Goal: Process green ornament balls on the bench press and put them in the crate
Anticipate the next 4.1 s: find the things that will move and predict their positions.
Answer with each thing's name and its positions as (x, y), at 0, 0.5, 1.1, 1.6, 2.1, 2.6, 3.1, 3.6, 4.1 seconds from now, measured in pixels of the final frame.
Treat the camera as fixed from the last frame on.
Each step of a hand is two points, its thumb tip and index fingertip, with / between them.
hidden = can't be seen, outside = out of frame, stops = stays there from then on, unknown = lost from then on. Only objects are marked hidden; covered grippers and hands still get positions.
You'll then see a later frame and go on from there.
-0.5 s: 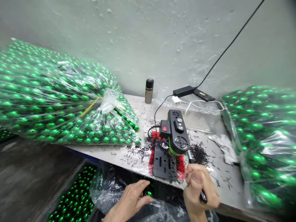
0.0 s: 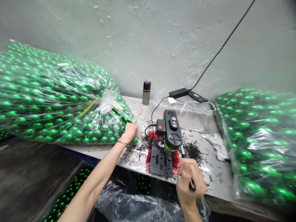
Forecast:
press lever with black grip: (190, 179) (191, 179) (190, 179) (189, 181) (187, 183) (180, 179) (199, 172) (194, 177) (194, 175)
green ornament ball: hidden (141, 139) (160, 155) (162, 157) (163, 158) (162, 159) (159, 162) hidden hidden
left hand: (135, 129)/(136, 130) (140, 137)/(141, 133) (162, 158)/(160, 151) (165, 160)/(163, 153) (163, 161)/(163, 154) (164, 162)/(163, 154) (160, 167)/(160, 158) (142, 152)/(146, 149) (140, 130)/(138, 129)
right hand: (184, 165)/(180, 177) (185, 164)/(181, 176) (185, 165)/(180, 176) (183, 167)/(178, 176) (182, 172)/(176, 179) (180, 177)/(173, 179) (190, 158)/(185, 169) (187, 161)/(182, 173) (187, 159)/(183, 172)

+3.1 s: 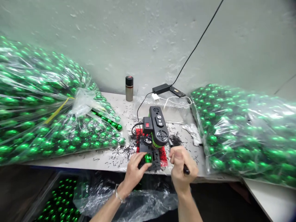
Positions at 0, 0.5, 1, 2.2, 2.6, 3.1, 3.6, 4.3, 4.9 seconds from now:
press lever with black grip: (184, 165) (180, 170) (180, 168) (179, 170) (179, 170) (170, 172) (164, 169) (182, 168) (179, 169)
green ornament ball: hidden hidden hidden (145, 151) (151, 153) (151, 153) (150, 153) (141, 186) hidden
left hand: (149, 163)/(148, 155) (130, 153)/(134, 148) (126, 130)/(124, 128) (148, 155)/(147, 148) (154, 157)/(152, 150) (153, 158)/(152, 150) (154, 157)/(152, 150) (141, 192)/(143, 178) (118, 127)/(120, 128)
right hand: (176, 154)/(172, 165) (173, 156)/(170, 168) (173, 155)/(170, 167) (173, 156)/(169, 168) (173, 158)/(169, 168) (167, 170)/(162, 173) (162, 169)/(159, 172) (174, 154)/(170, 166) (173, 156)/(170, 167)

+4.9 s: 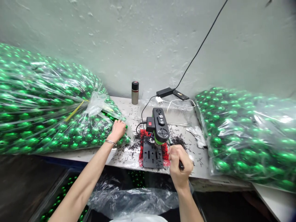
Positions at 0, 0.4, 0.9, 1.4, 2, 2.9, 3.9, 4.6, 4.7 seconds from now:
press lever with black grip: (179, 162) (179, 162) (179, 162) (180, 164) (179, 165) (179, 165) (171, 167) stops
green ornament ball: hidden hidden hidden (136, 146) (151, 152) (150, 151) (153, 153) stops
left hand: (124, 127)/(126, 128) (124, 128)/(126, 127) (128, 131)/(128, 130) (135, 145)/(135, 145) (152, 154)/(150, 147) (149, 154)/(149, 147) (155, 156)/(154, 148) stops
right hand: (173, 150)/(170, 160) (172, 150)/(170, 161) (173, 150)/(171, 161) (173, 152)/(171, 162) (173, 154)/(170, 162) (172, 155)/(169, 163) (169, 165)/(164, 168) (169, 168)/(163, 170) (168, 168)/(163, 169)

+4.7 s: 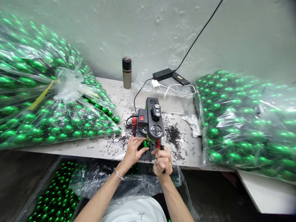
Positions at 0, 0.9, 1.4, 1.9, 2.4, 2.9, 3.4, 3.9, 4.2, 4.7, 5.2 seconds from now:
press lever with black grip: (163, 163) (176, 165) (175, 165) (174, 164) (174, 165) (174, 165) (173, 166) (164, 164) (163, 162) (179, 162) (175, 164)
green ornament ball: (146, 144) (134, 174) hidden hidden hidden hidden hidden hidden hidden hidden hidden
green ornament ball: hidden hidden hidden hidden (124, 142) (136, 144) (145, 143) (146, 143) (146, 144) (142, 151) hidden
left hand: (147, 147)/(146, 139) (135, 178)/(137, 168) (120, 137)/(122, 139) (118, 120)/(119, 119) (123, 141)/(126, 135) (137, 144)/(136, 138) (147, 146)/(146, 139) (148, 147)/(146, 140) (148, 147)/(146, 139) (142, 155)/(141, 146) (117, 133)/(119, 129)
right hand: (161, 164)/(155, 164) (168, 150)/(164, 163) (168, 150)/(164, 161) (168, 151)/(164, 162) (167, 152)/(163, 162) (167, 152)/(163, 162) (167, 152)/(162, 162) (161, 162)/(156, 164) (160, 162)/(155, 163) (171, 147)/(167, 161) (169, 149)/(165, 162)

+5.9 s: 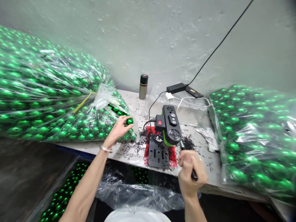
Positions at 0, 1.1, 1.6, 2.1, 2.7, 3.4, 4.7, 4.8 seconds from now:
press lever with black grip: (191, 170) (190, 171) (179, 173) (174, 170) (194, 169) (191, 169) (189, 172) (189, 172)
green ornament ball: (129, 121) (159, 151) (160, 151) (160, 152) (153, 173) hidden hidden hidden
left hand: (133, 124)/(132, 118) (161, 154)/(159, 146) (161, 154)/(160, 147) (160, 154)/(159, 147) (155, 179)/(155, 168) (131, 124)/(132, 123) (145, 148)/(145, 143) (150, 150)/(148, 144)
right hand: (184, 156)/(180, 168) (183, 158)/(179, 167) (177, 169)/(171, 171) (173, 168)/(168, 170) (188, 154)/(183, 168) (185, 155)/(181, 167) (183, 158)/(179, 169) (183, 159)/(179, 169)

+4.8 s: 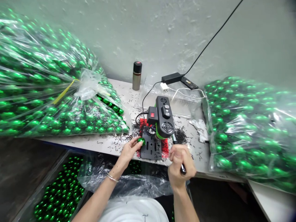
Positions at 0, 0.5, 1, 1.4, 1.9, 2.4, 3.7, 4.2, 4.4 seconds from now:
press lever with black grip: (181, 164) (180, 164) (171, 164) (171, 164) (185, 164) (182, 164) (181, 165) stops
green ornament ball: (141, 142) (152, 143) (153, 143) (153, 144) (153, 143) hidden hidden hidden hidden
green ornament ball: hidden hidden hidden hidden hidden hidden (134, 138) (150, 142) (151, 142)
left hand: (142, 142)/(142, 137) (153, 146)/(153, 139) (155, 147)/(153, 140) (155, 147)/(153, 140) (154, 146)/(152, 139) (131, 159)/(136, 153) (133, 136)/(134, 132) (151, 144)/(149, 137) (153, 145)/(152, 139)
right hand: (176, 151)/(171, 162) (175, 152)/(170, 162) (169, 161)/(163, 164) (171, 163)/(163, 164) (178, 151)/(172, 161) (179, 149)/(172, 160) (177, 151)/(171, 161) (173, 153)/(169, 162) (173, 153)/(169, 163)

